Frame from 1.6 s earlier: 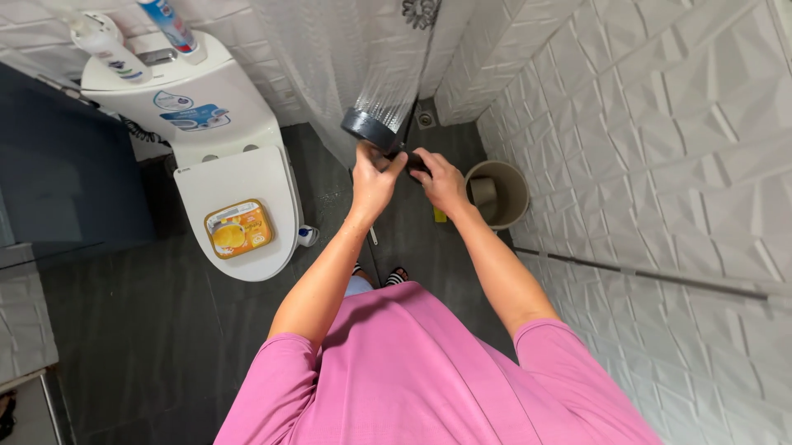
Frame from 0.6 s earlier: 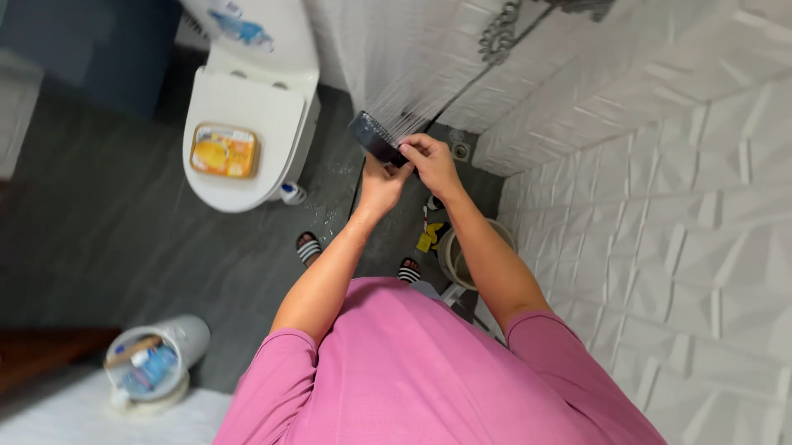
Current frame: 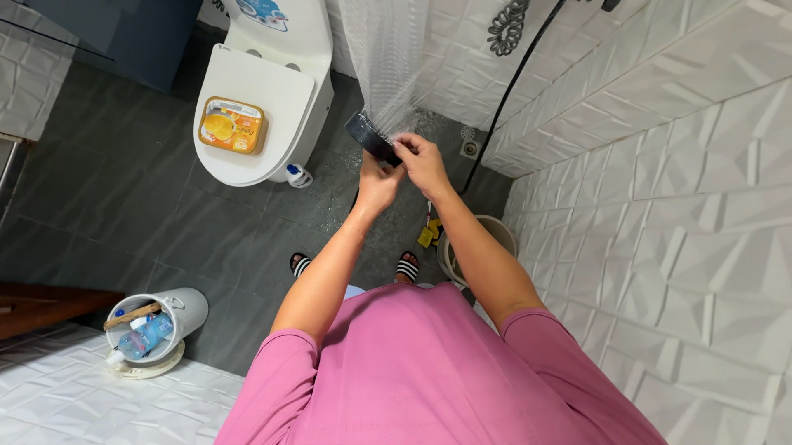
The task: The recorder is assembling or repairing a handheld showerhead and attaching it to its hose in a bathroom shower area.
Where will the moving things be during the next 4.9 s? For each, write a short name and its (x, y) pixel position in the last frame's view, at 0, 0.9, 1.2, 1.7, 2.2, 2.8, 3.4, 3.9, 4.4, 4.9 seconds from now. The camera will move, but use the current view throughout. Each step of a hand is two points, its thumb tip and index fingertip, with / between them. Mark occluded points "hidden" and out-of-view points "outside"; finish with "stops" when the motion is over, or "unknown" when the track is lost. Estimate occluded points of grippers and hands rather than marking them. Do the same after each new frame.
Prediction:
black handheld showerhead: (374, 140) (377, 146) (427, 127) (404, 135) (369, 133) (364, 116) (395, 112) (364, 117) stops
left hand: (405, 163)/(388, 146) (403, 167)/(381, 152) (425, 171)/(407, 145) (429, 162)/(419, 142) (397, 151)/(387, 142) (374, 140)/(373, 129) (411, 144)/(404, 133) (390, 149)/(388, 141) stops
right hand: (397, 143)/(393, 142) (401, 184)/(403, 151) (433, 168)/(449, 134) (430, 166)/(441, 134) (405, 146)/(399, 136) (391, 160)/(392, 145) (404, 117)/(397, 114) (381, 121)/(376, 118) stops

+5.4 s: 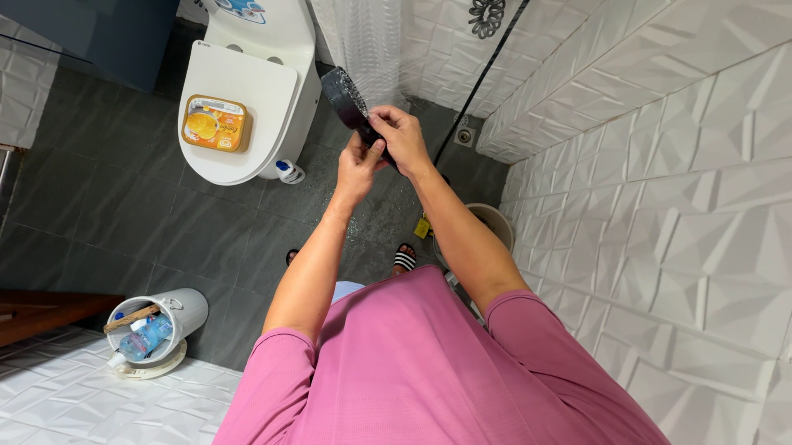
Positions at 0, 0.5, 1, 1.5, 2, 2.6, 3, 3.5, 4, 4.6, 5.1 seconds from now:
black handheld showerhead: (351, 106) (350, 104) (332, 103) (404, 47) (400, 53) (320, 139) (311, 154) (322, 148) (330, 142) (341, 138) (346, 138)
left hand: (380, 141)/(378, 128) (381, 136)/(379, 128) (365, 121)/(361, 114) (398, 131)/(386, 107) (408, 132)/(396, 105) (364, 163)/(357, 150) (357, 172)/(350, 161) (367, 167)/(361, 159) (373, 163)/(368, 153) (379, 158)/(373, 153) (383, 163)/(375, 153)
right hand: (373, 117)/(368, 115) (373, 116)/(369, 116) (376, 145)/(384, 120) (417, 115)/(429, 92) (413, 124)/(425, 99) (354, 146)/(349, 138) (339, 162)/(338, 159) (350, 160)/(350, 157) (358, 157)/(357, 152) (367, 153)/(365, 150) (370, 153)/(370, 146)

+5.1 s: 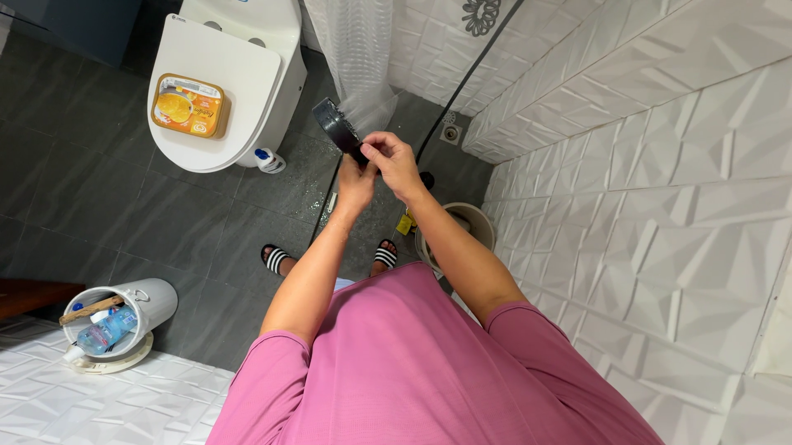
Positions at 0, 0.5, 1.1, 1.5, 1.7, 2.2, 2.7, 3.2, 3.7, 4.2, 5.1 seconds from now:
black handheld showerhead: (340, 131) (385, 109) (429, 97) (446, 93) (442, 93) (367, 103) (351, 113) (367, 108) (367, 115) (366, 108) (383, 107)
left hand: (376, 158)/(369, 148) (412, 142)/(397, 128) (443, 124)/(430, 106) (446, 124)/(430, 108) (443, 125)/(430, 111) (393, 126)/(378, 109) (378, 132)/(363, 116) (390, 127)/(376, 112) (391, 131)/(379, 120) (393, 123)/(380, 114) (405, 121)/(392, 110)
right hand: (365, 148)/(364, 141) (406, 159)/(414, 134) (450, 133)/(450, 113) (458, 114)/(450, 108) (454, 114)/(446, 114) (393, 121)/(391, 117) (377, 125)/(377, 121) (391, 126)/(388, 124) (392, 131)/(389, 131) (390, 126)/(386, 109) (398, 128)/(399, 105)

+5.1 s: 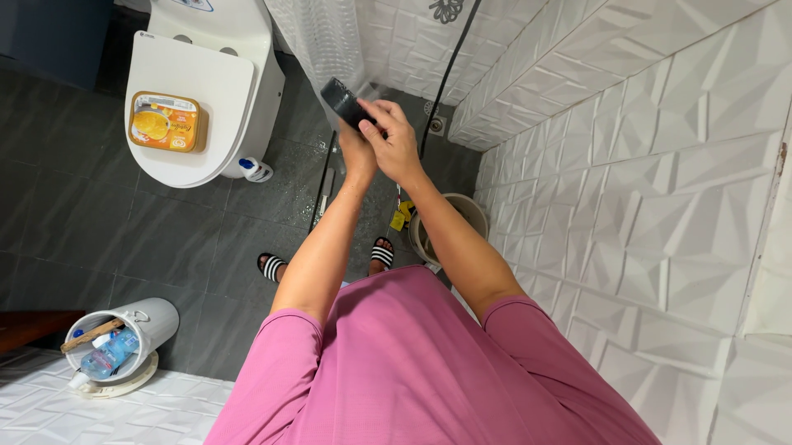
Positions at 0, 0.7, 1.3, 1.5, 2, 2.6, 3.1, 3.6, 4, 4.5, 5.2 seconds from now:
black handheld showerhead: (346, 106) (372, 91) (417, 40) (426, 33) (389, 51) (355, 73) (354, 73) (355, 74) (357, 75) (359, 81) (371, 58)
left hand: (372, 118)/(358, 109) (399, 115)/(383, 102) (440, 70)/(418, 63) (435, 62)/(419, 49) (418, 70)/(414, 65) (392, 92)/(394, 90) (391, 89)/(391, 85) (393, 92)/(393, 84) (395, 93)/(394, 87) (392, 95)/(388, 91) (388, 105)/(378, 77)
right hand: (361, 126)/(360, 103) (367, 99)/(376, 72) (419, 22)/(420, 22) (440, 17)/(437, 26) (421, 72)/(424, 53) (370, 88)/(370, 67) (369, 90)/(375, 71) (371, 92)/(370, 75) (373, 93)/(373, 76) (377, 98)/(397, 69) (387, 107)/(394, 88)

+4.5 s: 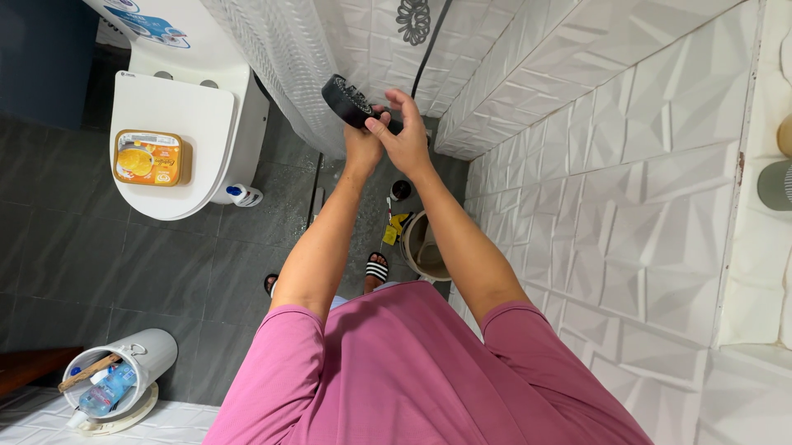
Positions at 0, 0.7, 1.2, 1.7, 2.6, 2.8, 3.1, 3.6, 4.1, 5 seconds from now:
black handheld showerhead: (353, 104) (363, 81) (401, 27) (553, 34) (756, 168) (746, 219) (708, 247) (688, 208) (614, 98) (607, 152)
black shower hose: (426, 57) (426, 57) (366, 155) (476, 124) (560, 214) (552, 237) (518, 262) (491, 256) (446, 208) (440, 219)
left hand: (386, 114)/(382, 110) (382, 125)/(371, 98) (398, 132)/(386, 98) (470, 154)/(475, 127) (477, 218)/(485, 212) (472, 223)/(479, 218) (456, 242)/(464, 236) (437, 247)/(445, 240) (411, 215)/(419, 204) (410, 203)/(408, 195)
right hand: (371, 120)/(389, 91) (381, 127)/(387, 108) (403, 91)/(416, 73) (555, 57)/(539, 43) outside/(771, 155) outside/(753, 211) (762, 257)/(718, 232) (711, 216)/(681, 205) (607, 103)/(616, 97) (569, 172)/(574, 167)

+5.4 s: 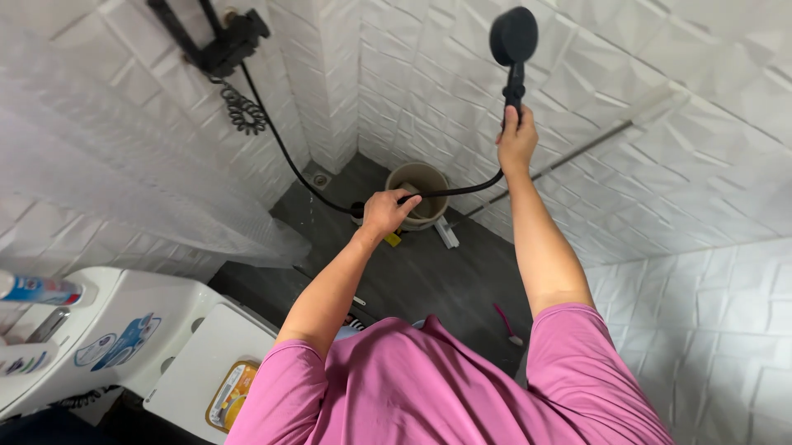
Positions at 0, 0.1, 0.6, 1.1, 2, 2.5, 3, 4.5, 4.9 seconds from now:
black handheld showerhead: (514, 59) (538, 83) (566, 121) (425, 123) (306, 158) (328, 172) (349, 184) (360, 174) (361, 173)
black shower hose: (439, 193) (446, 202) (453, 231) (338, 98) stops
left hand: (419, 198)/(410, 196) (428, 206)/(419, 203) (435, 221)/(430, 208) (383, 85)/(403, 83) (335, 164)/(316, 159) (358, 166)/(338, 168) (380, 171)/(348, 174) (391, 161)/(372, 157) (391, 162)/(376, 157)
right hand: (510, 105)/(510, 104) (528, 125)/(529, 125) (549, 162)/(543, 162) (439, 170)/(446, 161) (343, 156)/(333, 160) (348, 164)/(342, 169) (366, 172)/(362, 173) (371, 160)/(366, 161) (369, 160)/(363, 162)

